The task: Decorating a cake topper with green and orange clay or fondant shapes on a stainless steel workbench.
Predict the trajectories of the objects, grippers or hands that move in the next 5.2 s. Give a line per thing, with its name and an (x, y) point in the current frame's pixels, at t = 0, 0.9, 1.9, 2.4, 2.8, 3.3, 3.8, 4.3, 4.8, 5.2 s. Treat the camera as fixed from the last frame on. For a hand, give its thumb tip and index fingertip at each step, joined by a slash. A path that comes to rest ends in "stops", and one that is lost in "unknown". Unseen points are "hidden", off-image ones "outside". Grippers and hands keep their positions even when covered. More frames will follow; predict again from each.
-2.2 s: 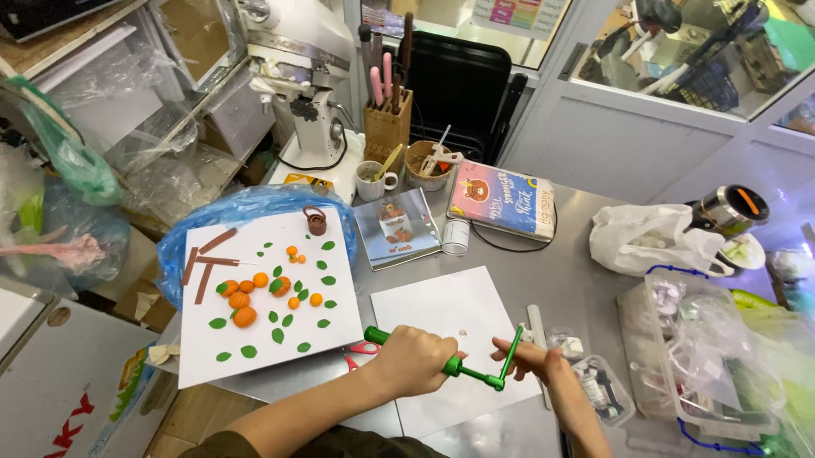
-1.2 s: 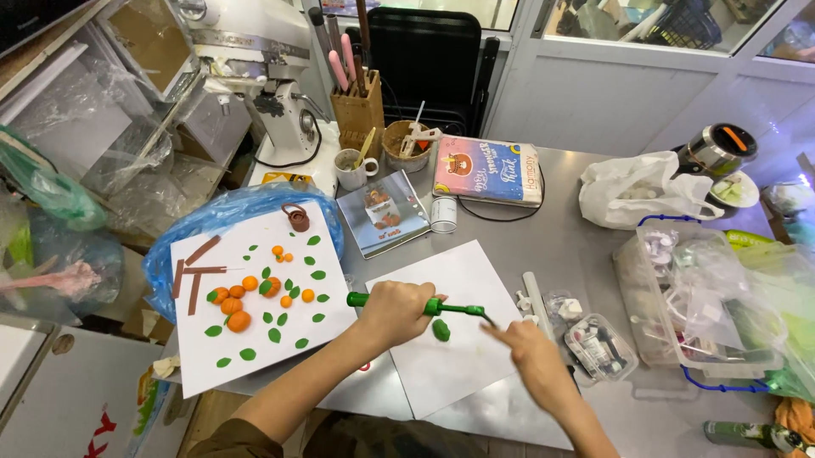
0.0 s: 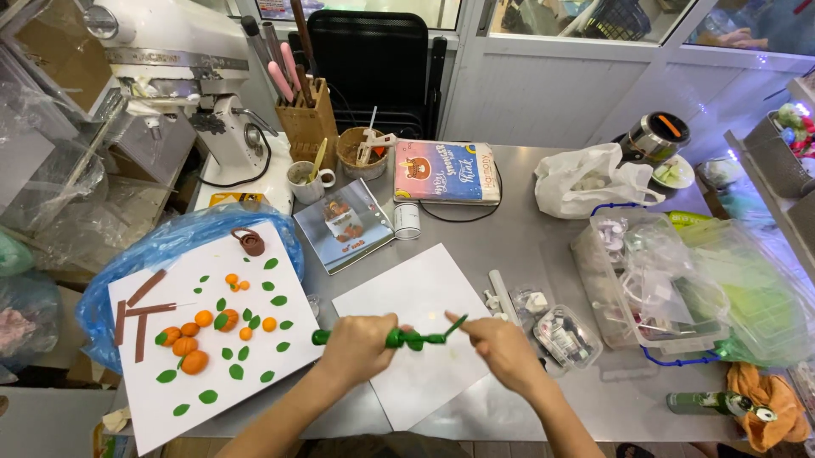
green metal clay extruder with crank: (392, 338) (404, 340) (396, 319) (382, 311) (402, 328) (400, 326) (394, 322) (413, 350) (417, 341) (415, 347)
green extruder end cap: (320, 337) (331, 330) (322, 320) (308, 317) (329, 325) (327, 323) (325, 327) (339, 340) stops
left hand: (406, 325)/(382, 334) (417, 339)/(401, 340) (402, 325)/(392, 322) (397, 309)/(382, 314) (410, 333)/(399, 331) (401, 333)/(395, 329) (410, 320)/(393, 323) (425, 349)/(407, 348) (428, 340)/(410, 341) (426, 341)/(408, 341)
right hand: (478, 353)/(446, 322) (484, 391)/(423, 338) (469, 375)/(421, 336) (472, 393)/(424, 346) (486, 338)/(436, 299) (480, 324)/(436, 295) (500, 340)/(448, 324) (511, 327)/(448, 314) (505, 329)/(443, 305) (491, 310)/(453, 290)

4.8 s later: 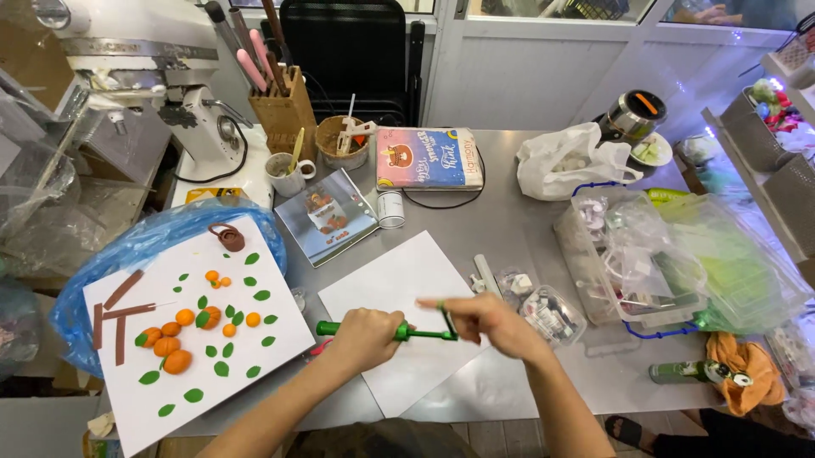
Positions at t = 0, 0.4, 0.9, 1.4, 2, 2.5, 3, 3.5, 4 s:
green metal clay extruder with crank: (399, 332) (397, 339) (397, 339) (397, 325) (381, 316) (377, 312) (386, 329) (381, 323) (372, 310)
green extruder end cap: (323, 328) (323, 333) (321, 332) (320, 322) (302, 319) (301, 320) (309, 323) (303, 321) (295, 312)
left hand: (410, 331)/(393, 332) (409, 331)/(391, 332) (403, 332)/(395, 331) (407, 322)/(386, 324) (388, 316)/(375, 317) (390, 309)/(373, 315) (390, 333)/(387, 331) (394, 326)/(376, 327) (388, 307)/(367, 312)
right hand: (483, 317)/(423, 295) (470, 298)/(433, 279) (478, 301)/(440, 272) (479, 325)/(429, 290) (476, 354)/(421, 346) (462, 340)/(430, 344) (483, 344)/(421, 320) (474, 356)/(414, 330) (455, 358)/(415, 353)

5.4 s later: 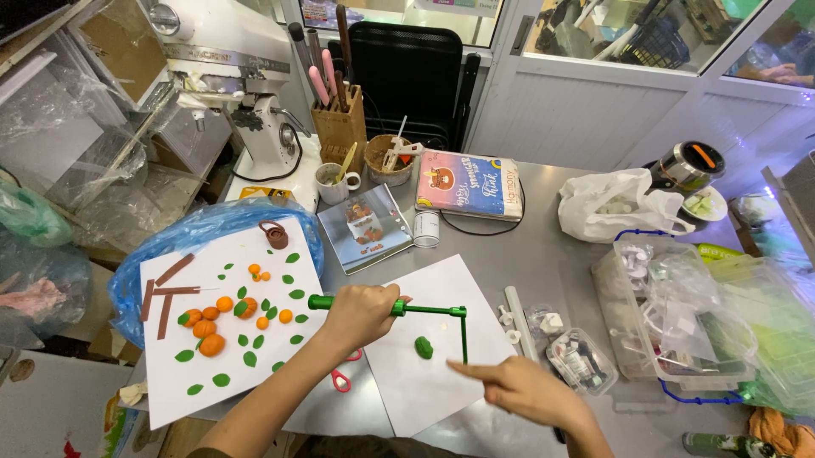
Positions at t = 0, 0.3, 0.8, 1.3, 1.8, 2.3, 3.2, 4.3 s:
green metal clay extruder with crank: (395, 307) (408, 320) (403, 316) (409, 320) (416, 322) (419, 323) (490, 345) (536, 380)
green extruder end cap: (316, 302) (333, 304) (326, 300) (329, 304) (338, 306) (338, 307) hidden hidden
left hand: (409, 301)/(387, 306) (412, 320)/(403, 319) (417, 312)/(399, 315) (419, 312)/(401, 315) (425, 315)/(405, 318) (425, 317)/(408, 320) (445, 338)/(433, 338) (439, 349)/(437, 357)
right hand: (495, 392)/(446, 362) (511, 364)/(466, 306) (484, 395)/(450, 351) (490, 372)/(462, 344) (498, 346)/(474, 318) (504, 414)/(470, 389) (542, 322)/(510, 345) (632, 379)/(576, 405)

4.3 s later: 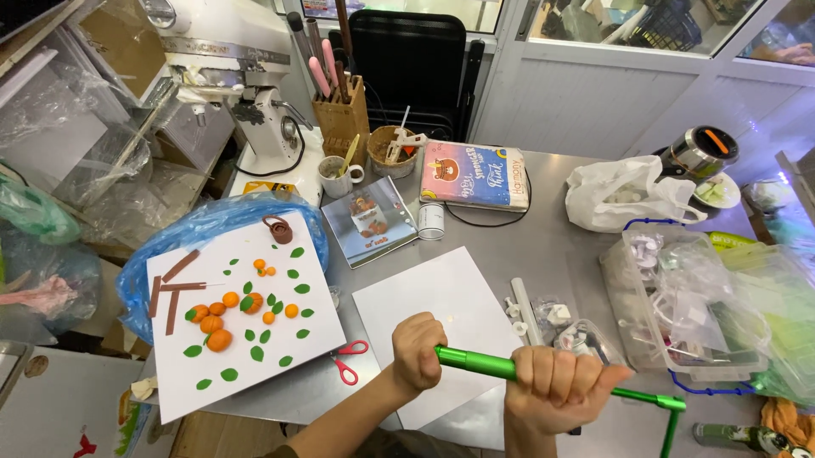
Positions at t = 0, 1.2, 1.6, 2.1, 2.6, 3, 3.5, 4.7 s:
green metal clay extruder with crank: (535, 373) (525, 356) (501, 359) (434, 282) (441, 320) (449, 301) (446, 314) (416, 345)
green extruder end cap: hidden hidden hidden (447, 255) hidden hidden hidden (474, 322)
left hand: (437, 343)/(435, 351) (435, 324)/(441, 320) (443, 319)/(460, 334) (430, 279)/(439, 288) (485, 319)/(457, 315) (472, 312)/(455, 301) (476, 320)/(442, 318) (429, 337)/(405, 363)
right hand: (631, 371)/(575, 397) (612, 361)/(556, 380) (592, 413)/(536, 403) (485, 278)/(484, 281) (494, 277)/(499, 297) (521, 269)/(515, 295) (511, 281)/(514, 307) (464, 343)/(455, 312)

